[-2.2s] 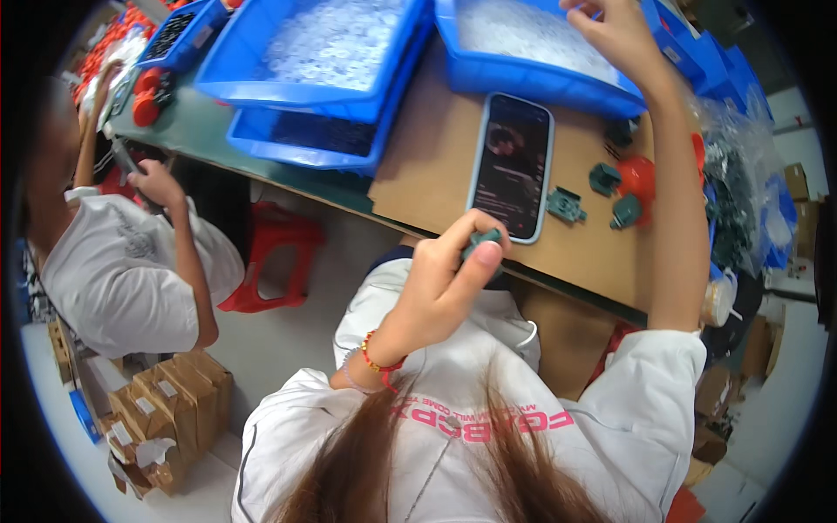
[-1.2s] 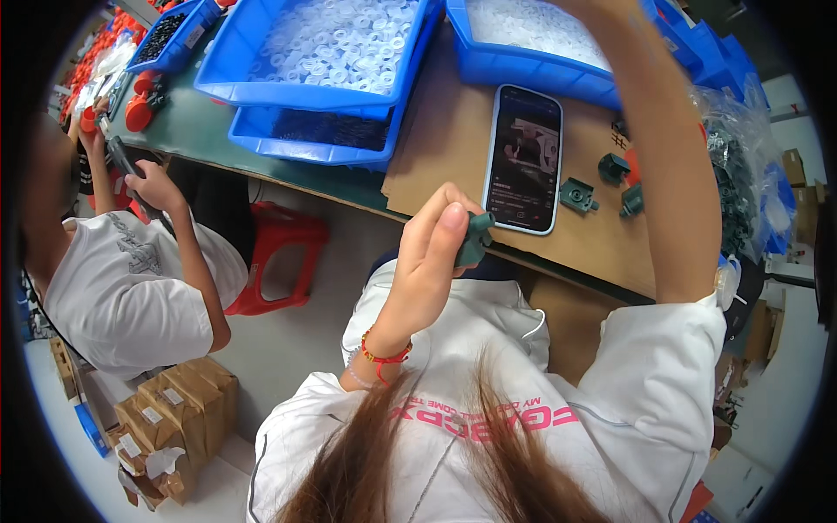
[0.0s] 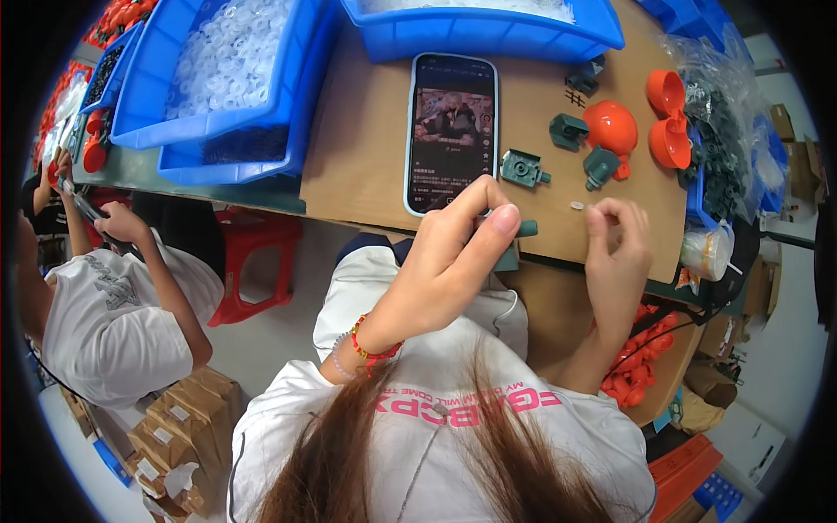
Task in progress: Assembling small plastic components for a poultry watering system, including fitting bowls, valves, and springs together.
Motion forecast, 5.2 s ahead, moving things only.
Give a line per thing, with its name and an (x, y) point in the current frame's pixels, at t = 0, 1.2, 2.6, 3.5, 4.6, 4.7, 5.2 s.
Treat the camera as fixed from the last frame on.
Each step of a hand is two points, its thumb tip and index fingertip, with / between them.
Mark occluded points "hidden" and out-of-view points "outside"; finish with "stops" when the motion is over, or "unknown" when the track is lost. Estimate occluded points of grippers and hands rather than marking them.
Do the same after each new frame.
dark green valve housing: (510, 243) (510, 286) (533, 261) (548, 167) stops
dark green valve housing: (582, 81) (582, 81) (582, 81) hidden (547, 284) (544, 291) (532, 277)
small white plastic washer: (577, 205) (577, 205) (577, 205) (581, 205) (588, 261) (586, 266) (569, 259)
left hand: (506, 206)/(508, 230) (513, 252)/(499, 272) (530, 228)/(502, 243) (584, 76)/(592, 76) (507, 291)/(470, 282) (509, 299)/(468, 290) (523, 280)/(518, 253)
right hand: (593, 209)/(599, 214) (512, 305)/(512, 251) (578, 221)/(587, 194) (584, 215)/(589, 203) (593, 278)/(598, 251) (588, 283)/(591, 257) (551, 278)/(576, 256)

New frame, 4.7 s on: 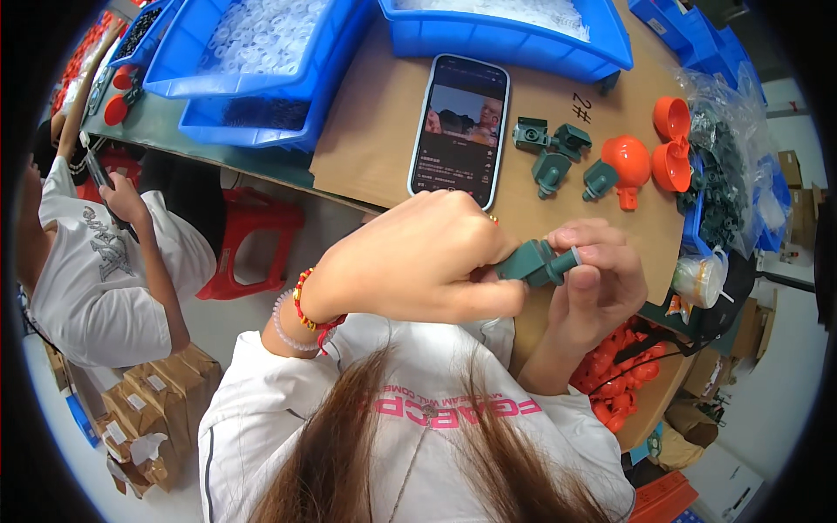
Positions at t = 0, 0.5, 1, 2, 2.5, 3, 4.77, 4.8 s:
dark green valve housing: (534, 263) (523, 249) (519, 253) (585, 116) stops
dark green valve housing: hidden hidden hidden hidden (673, 82) (236, 195) (457, 243) (459, 243)
small white plastic washer: (577, 256) (560, 249) (553, 256) hidden hidden hidden hidden hidden
left hand: (499, 289)/(461, 276) (514, 271)/(512, 245) (510, 271)/(513, 242) (501, 201)/(487, 138) (464, 212)/(455, 141) (271, 164)/(252, 132) (506, 258)/(461, 251) (511, 263)/(466, 253)
right hand: (577, 273)/(582, 251) (542, 267)/(568, 248) (567, 271)/(550, 244) (611, 113)/(615, 97) (672, 71)/(666, 73) (314, 15)/(318, 6) (509, 259)/(530, 248) (505, 265)/(527, 255)

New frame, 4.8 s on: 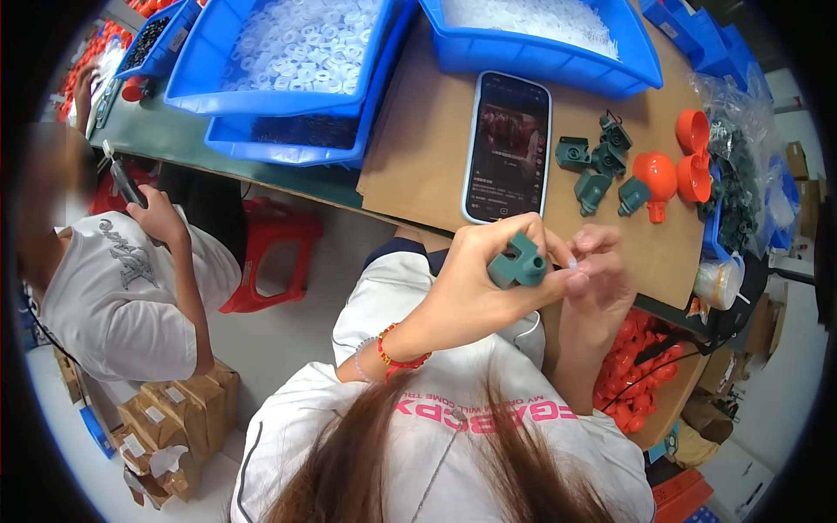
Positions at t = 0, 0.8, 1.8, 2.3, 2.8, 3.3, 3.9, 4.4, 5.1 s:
dark green valve housing: (517, 263) (498, 250) (521, 248) (557, 247) (546, 236) (593, 274) (589, 279) (585, 279) (633, 164)
small white plastic washer: (572, 263) (575, 269) (583, 254) (605, 261) (614, 260) (641, 289) (623, 292) hidden hidden
left hand: (564, 280)/(525, 273) (563, 280)/(514, 262) (572, 262)/(540, 259) (592, 267)/(569, 258) (608, 262)/(585, 252) (596, 283)/(595, 256) (585, 287)/(588, 262) (573, 286)/(583, 258) (564, 262)/(564, 215)
right hand: (559, 282)/(579, 272) (590, 291)/(580, 281) (574, 263)/(586, 258) (601, 270)/(603, 268) (623, 267)/(614, 266) (635, 296)/(646, 286) (610, 305)/(625, 283) (592, 301)/(612, 271) (616, 235)/(626, 209)

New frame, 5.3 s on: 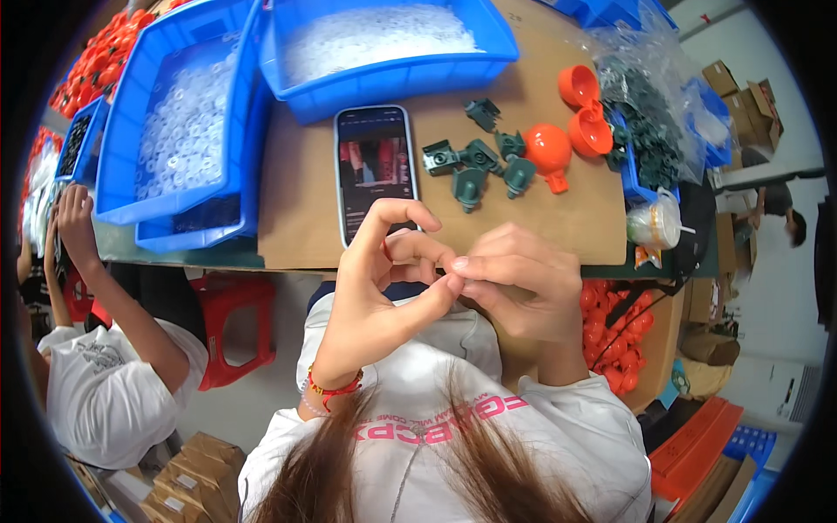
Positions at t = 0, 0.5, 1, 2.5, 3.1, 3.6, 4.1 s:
dark green valve housing: hidden hidden (553, 262) (408, 318) (402, 337) (415, 294) (574, 193)
small white plastic washer: (456, 272) hidden hidden (459, 291) (460, 318) hidden hidden
left hand: (457, 275)/(431, 219) (503, 295)/(501, 274) (544, 319)/(528, 222) (433, 278)/(411, 260) (434, 319)/(400, 299) (428, 252)/(405, 244) (412, 263)/(393, 208)
right hand: (462, 284)/(463, 267) (618, 167)/(619, 162) (584, 282)/(588, 279) (466, 310)/(454, 283) (472, 342)/(459, 308) (440, 326)/(436, 251) (568, 195)/(579, 180)

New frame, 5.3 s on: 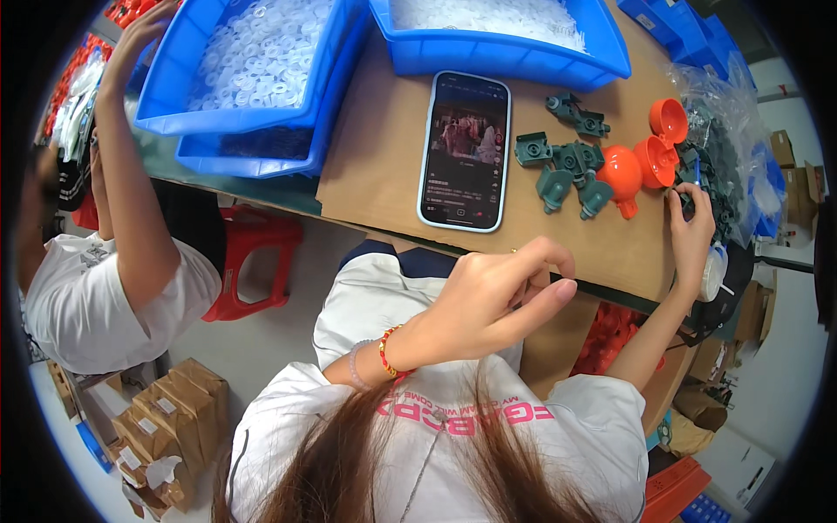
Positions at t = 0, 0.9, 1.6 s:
dark green valve housing: (685, 200) (488, 249) (398, 238)
dark green valve housing: hidden (544, 256) (438, 233)
left hand: (560, 290)/(557, 274) (528, 269)/(504, 198) (421, 246)/(446, 200)
right hand: (676, 193)/(684, 185) (551, 280)/(554, 223) (441, 246)/(472, 180)

